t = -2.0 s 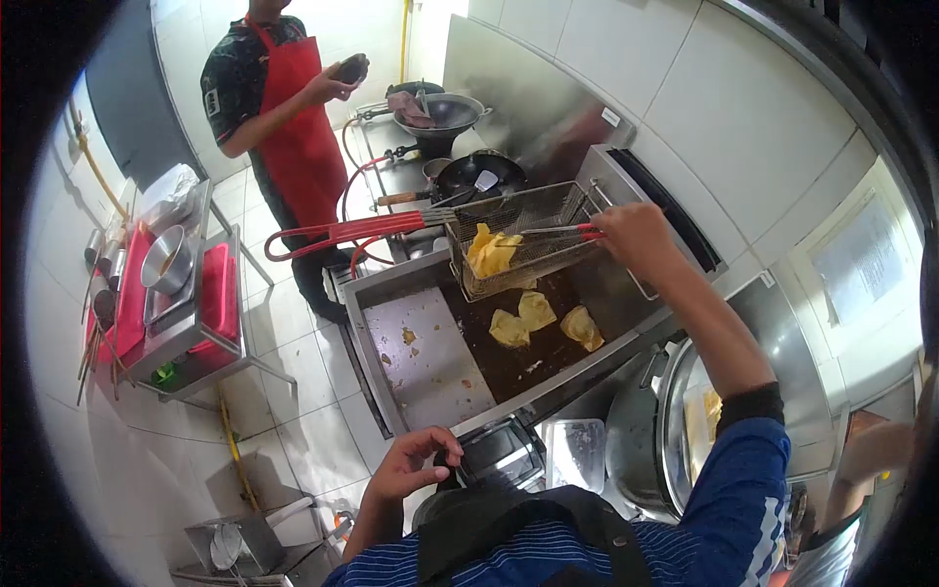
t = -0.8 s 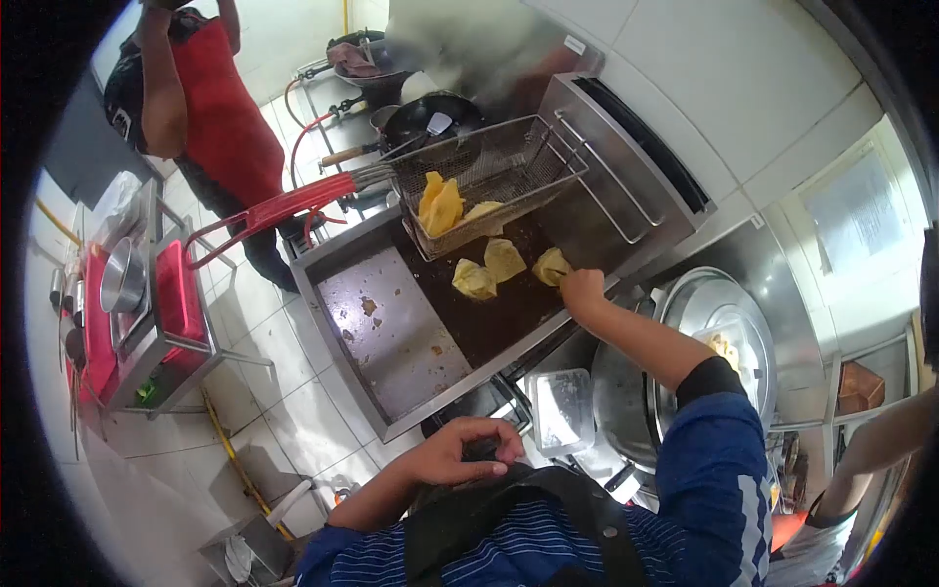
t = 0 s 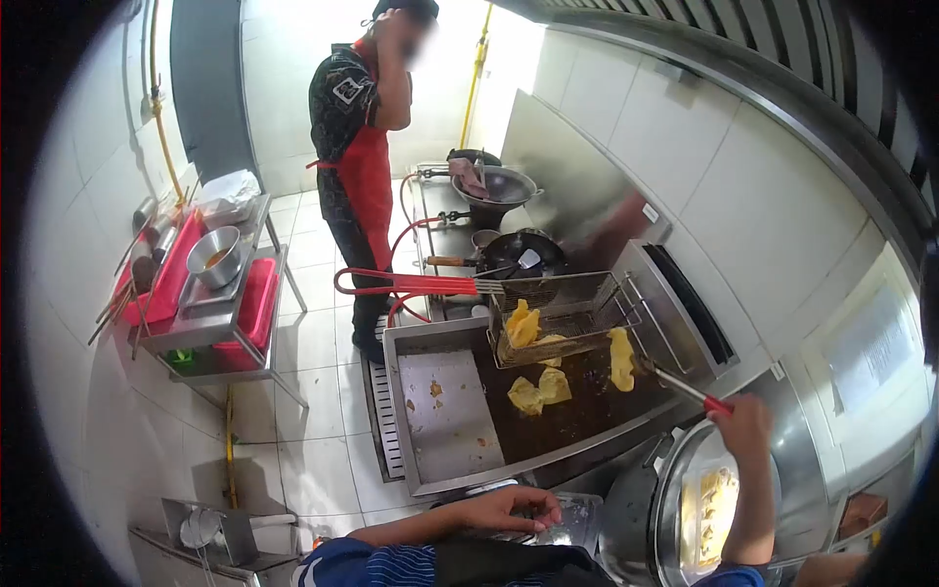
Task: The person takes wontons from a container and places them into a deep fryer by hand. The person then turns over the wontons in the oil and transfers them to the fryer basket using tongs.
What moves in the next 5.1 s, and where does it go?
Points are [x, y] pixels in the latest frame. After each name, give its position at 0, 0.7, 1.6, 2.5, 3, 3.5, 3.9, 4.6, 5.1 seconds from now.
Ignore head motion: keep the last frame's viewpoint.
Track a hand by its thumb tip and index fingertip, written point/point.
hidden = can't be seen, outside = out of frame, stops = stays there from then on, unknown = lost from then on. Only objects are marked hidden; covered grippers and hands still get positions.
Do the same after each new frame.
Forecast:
red-handled metal tongs: [684, 387] [628, 314] [642, 341] [576, 381] [634, 405] [646, 329] [584, 322] [712, 345] [579, 365]
yellow fried wonton: [621, 360] [584, 295] [563, 327] [563, 327] [563, 327] [563, 327] hidden hidden hidden
yellow fried wonton: [552, 349] [552, 349] [552, 349] [552, 349] [601, 373] [597, 306] [557, 328] hidden hidden
left hand: [545, 531]/[556, 525] [496, 542]/[509, 533] [472, 522]/[483, 511] [473, 507]/[475, 498] [486, 517]/[500, 506] [456, 536]/[473, 525] [429, 536]/[448, 508] [514, 510]/[508, 469] outside
right hand: [711, 416]/[725, 414] [652, 333]/[660, 344] [665, 368]/[688, 373] [578, 386]/[582, 400] [644, 433]/[652, 440] [663, 352]/[671, 354] [613, 338]/[617, 336] [729, 365]/[746, 351] [599, 374]/[623, 355]

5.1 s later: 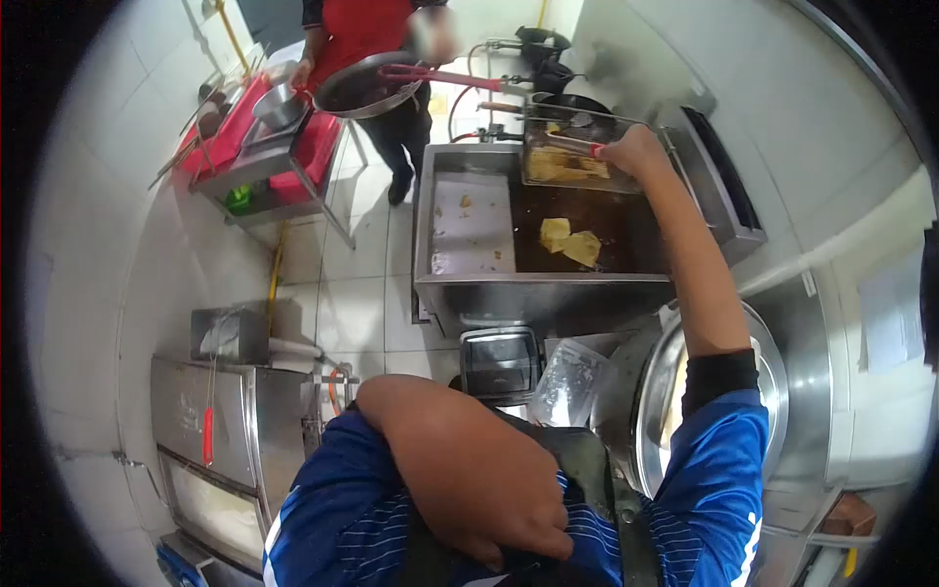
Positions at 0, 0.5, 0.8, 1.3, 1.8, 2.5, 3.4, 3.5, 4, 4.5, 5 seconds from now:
red-handled metal tongs: [577, 144] [533, 148] stops
left hand: [483, 555]/[556, 544] [462, 535]/[486, 512] outside outside outside outside [434, 530]/[459, 519] [418, 485]/[439, 479] [396, 336]/[410, 347] [369, 170]/[375, 176] [374, 109]/[448, 90]
right hand: [596, 156]/[626, 152] [525, 153]/[543, 148] [585, 237]/[584, 192] outside outside outside outside outside [643, 556]/[571, 571] [477, 284]/[428, 273] [519, 144]/[528, 130]

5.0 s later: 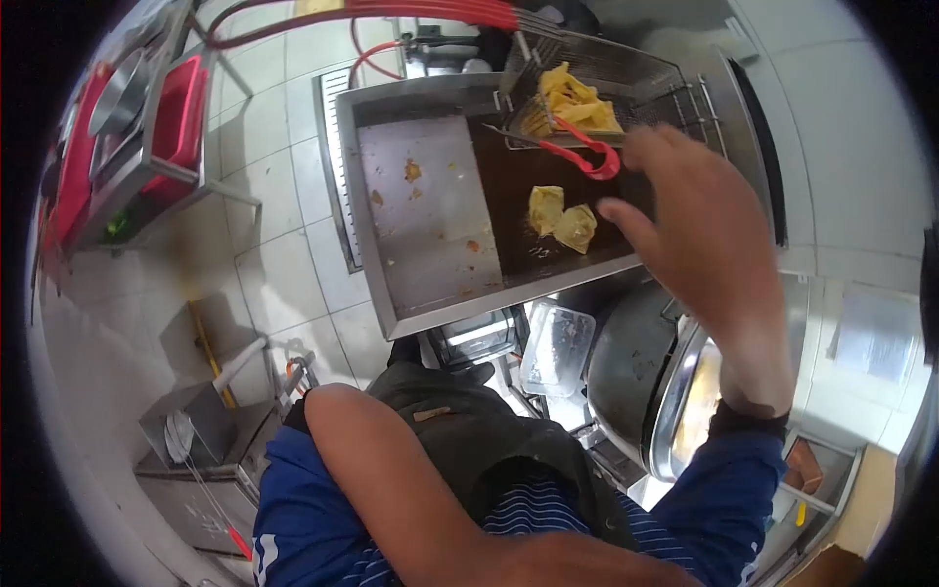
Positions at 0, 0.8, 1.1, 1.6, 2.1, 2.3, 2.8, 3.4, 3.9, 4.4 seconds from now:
red-handled metal tongs: [558, 147] [649, 270] [585, 237] [561, 227] [560, 251] [555, 243] [597, 263] [738, 235] [676, 114] [703, 131]
yellow fried wonton: [546, 210] [546, 210] [546, 210] [542, 215] [542, 221] [539, 217] [550, 194] [669, 136] [627, 109] [645, 122]
left hand: outside outside outside/[700, 586] [523, 557]/[720, 532] [588, 549]/[718, 550] outside/[700, 581] outside outside [259, 533]/outside [442, 533]/[585, 559]
right hand: [614, 222]/[635, 194] [686, 325]/[700, 303] [588, 263]/[602, 264] [572, 260]/[585, 263] [573, 279]/[577, 281] [555, 275]/[553, 276] [618, 334]/[625, 325] [735, 304]/[748, 293] [694, 147]/[711, 136] [722, 162]/[743, 167]

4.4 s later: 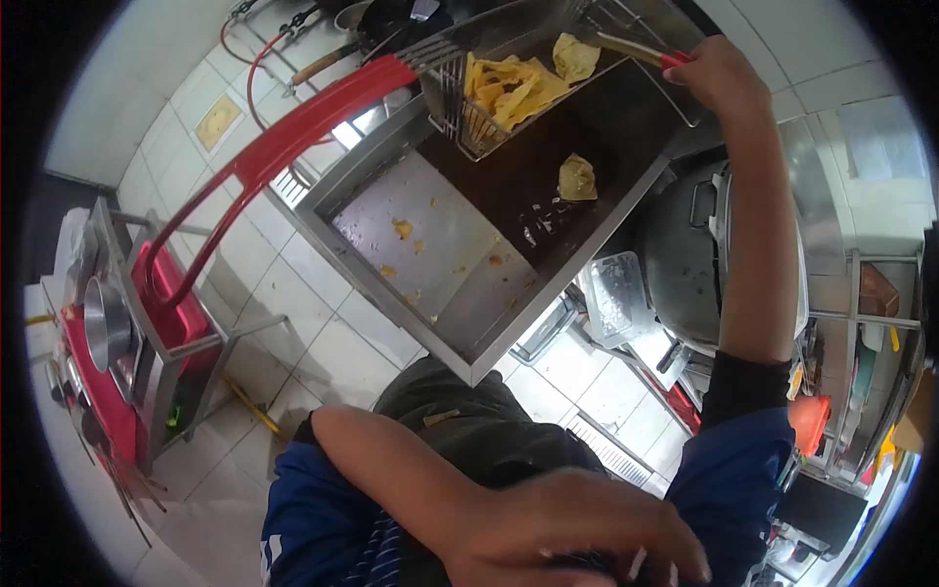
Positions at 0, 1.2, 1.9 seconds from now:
red-handled metal tongs: [638, 50] [653, 223] hidden
left hand: outside/[685, 553] [631, 431]/[650, 432] [609, 435]/[617, 422]
right hand: [673, 71]/[695, 63] [657, 242]/[661, 241] [598, 224]/[602, 219]

